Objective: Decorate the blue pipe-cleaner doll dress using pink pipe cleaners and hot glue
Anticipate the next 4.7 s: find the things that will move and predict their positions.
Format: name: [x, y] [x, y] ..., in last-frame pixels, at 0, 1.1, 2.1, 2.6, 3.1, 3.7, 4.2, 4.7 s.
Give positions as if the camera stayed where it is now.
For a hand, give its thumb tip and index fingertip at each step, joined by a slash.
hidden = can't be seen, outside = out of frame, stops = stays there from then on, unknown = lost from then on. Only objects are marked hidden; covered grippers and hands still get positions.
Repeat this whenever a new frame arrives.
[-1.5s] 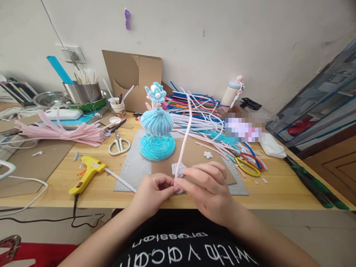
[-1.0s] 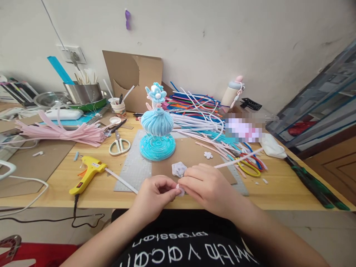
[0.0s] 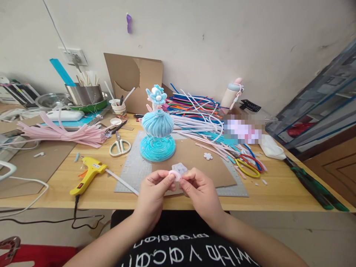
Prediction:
pink pipe cleaner with coiled end: [175, 176] [178, 172] [183, 208] [173, 188] [172, 177] [175, 182] [184, 181] [185, 178]
large white pipe-cleaner flower: [180, 168] [180, 168] [180, 168] [180, 168] [178, 171] [189, 150] [196, 153] [203, 156]
left hand: [175, 175]/[174, 176] [177, 172]/[178, 179] [168, 174]/[172, 202] [169, 173]/[162, 181] [152, 159]/[149, 165] [152, 159]/[148, 165] [155, 160]/[151, 167] [156, 158]/[151, 164]
right hand: [180, 179]/[182, 184] [180, 175]/[183, 182] [195, 212]/[189, 214] [188, 194]/[180, 185] [182, 176]/[172, 168] [187, 147]/[183, 139] [172, 140]/[167, 131] [181, 158]/[174, 143]

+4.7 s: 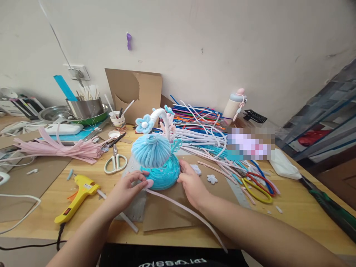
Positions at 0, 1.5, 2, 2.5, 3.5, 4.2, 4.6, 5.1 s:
pink pipe cleaner with coiled end: [184, 207] [194, 208] [194, 208] [194, 208] [168, 185] [186, 211] [189, 211] [189, 210]
blue pipe-cleaner dress ornament: [156, 154] [159, 158] [165, 159] [159, 159] [164, 159] stops
large white pipe-cleaner flower: [195, 170] [195, 170] [195, 170] [195, 170] [195, 170] [195, 170] [195, 170] [188, 163]
small white pipe-cleaner flower: [212, 179] [212, 179] [212, 179] [212, 179] [212, 179] [208, 184] [206, 187] [194, 171]
right hand: [179, 181]/[172, 161] [187, 189]/[179, 167] [185, 179]/[177, 160] [178, 176]/[174, 162] [179, 192]/[168, 189] [203, 199]/[198, 198] [208, 188]/[204, 187] [204, 172]/[200, 166]

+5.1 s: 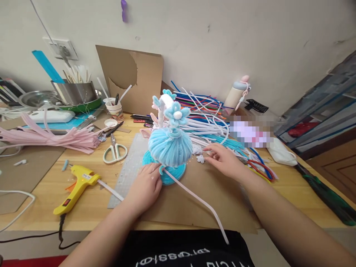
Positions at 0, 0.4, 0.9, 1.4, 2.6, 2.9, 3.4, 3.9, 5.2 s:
pink pipe cleaner with coiled end: [196, 197] [195, 195] [193, 190] [193, 191] [216, 213] [222, 220] [200, 195] [197, 197] [197, 196]
blue pipe-cleaner dress ornament: [169, 148] [169, 146] [164, 142] [165, 147] stops
yellow hot glue gun: [81, 183] [81, 183] [81, 183] [81, 183] [85, 172] [101, 177] [130, 188] [137, 191] [138, 190]
long translucent glue stick: [111, 191] [111, 191] [111, 191] [111, 191] [103, 234] [81, 239] [19, 256] [38, 258] [42, 252]
flat brown cardboard work sheet: [196, 197] [197, 196] [195, 185] [188, 191] stops
left hand: [158, 176]/[167, 169] [169, 184]/[169, 164] [166, 181]/[166, 162] [165, 181]/[159, 162] [81, 183]/[81, 175] unknown
right hand: [208, 160]/[204, 154] [229, 219]/[226, 185] [225, 205]/[220, 169] [170, 163]/[165, 165] [170, 165]/[168, 168] [168, 163]/[173, 168] [167, 165]/[172, 170] [162, 174]/[168, 178] [164, 172]/[167, 177]

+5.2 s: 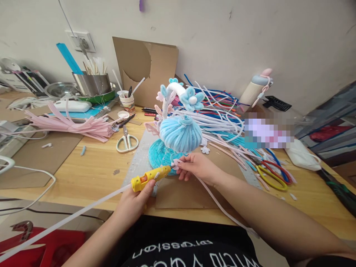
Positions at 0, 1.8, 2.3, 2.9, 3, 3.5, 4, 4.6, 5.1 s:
pink pipe cleaner with coiled end: [207, 188] [212, 176] [215, 184] [175, 158] [173, 155] [171, 157] [174, 158] [214, 158] [212, 158]
yellow hot glue gun: [148, 178] [75, 163] [87, 158] [84, 161] stops
long translucent glue stick: [68, 220] [83, 205] [116, 181] [110, 175] stops
left hand: [153, 180]/[154, 187] [84, 169]/[77, 176] [96, 162]/[81, 157] [166, 162]/[168, 158] [166, 163]/[168, 158] [166, 163]/[168, 159] [172, 155]/[170, 159] stops
right hand: [174, 163]/[177, 168] [195, 142]/[196, 144] [183, 151]/[188, 156] [177, 156]/[175, 154] [177, 158]/[176, 156] [178, 159]/[177, 160] [180, 159]/[177, 159] [177, 157]/[178, 158] [176, 155]/[177, 153]

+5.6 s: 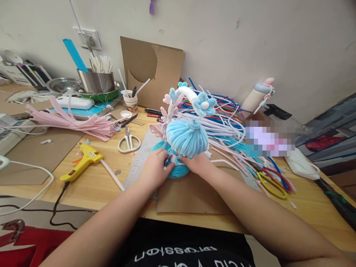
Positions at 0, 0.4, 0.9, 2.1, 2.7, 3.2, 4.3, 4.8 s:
pink pipe cleaner with coiled end: [216, 161] [214, 160] [214, 160] [212, 160] [205, 160] stops
yellow hot glue gun: [86, 159] [86, 159] [86, 159] [86, 159] [102, 159] [119, 170] [100, 149] [153, 207]
long translucent glue stick: [113, 175] [113, 175] [113, 175] [113, 175] [143, 192] hidden [63, 209] [101, 249]
left hand: [174, 163]/[173, 161] [173, 164]/[177, 160] [173, 165]/[176, 159] [124, 168]/[125, 159] [105, 178]/[92, 182] [121, 189]/[109, 190] [94, 164]/[97, 168] [138, 216]/[141, 215]
right hand: [179, 155]/[177, 154] [181, 162]/[180, 162] [181, 162]/[183, 162] [182, 170]/[176, 164] [140, 185]/[139, 172] [141, 187]/[143, 189] [180, 182]/[181, 189] [189, 243]/[176, 240]

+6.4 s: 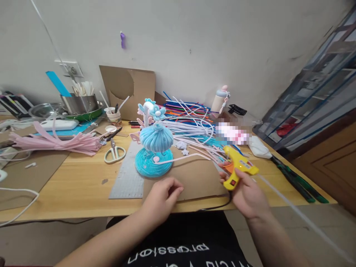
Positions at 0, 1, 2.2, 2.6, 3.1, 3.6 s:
yellow hot glue gun: [238, 165] [186, 149] [181, 153] stops
long translucent glue stick: [298, 211] [202, 137] [194, 143] [194, 143] stops
left hand: [181, 189]/[181, 193] [148, 162]/[152, 164] [146, 167]/[155, 164] stops
right hand: [232, 168]/[227, 163] [181, 151]/[183, 160] [171, 158]/[177, 167] [170, 159]/[177, 168] [173, 159]/[179, 166] [174, 158]/[182, 166]

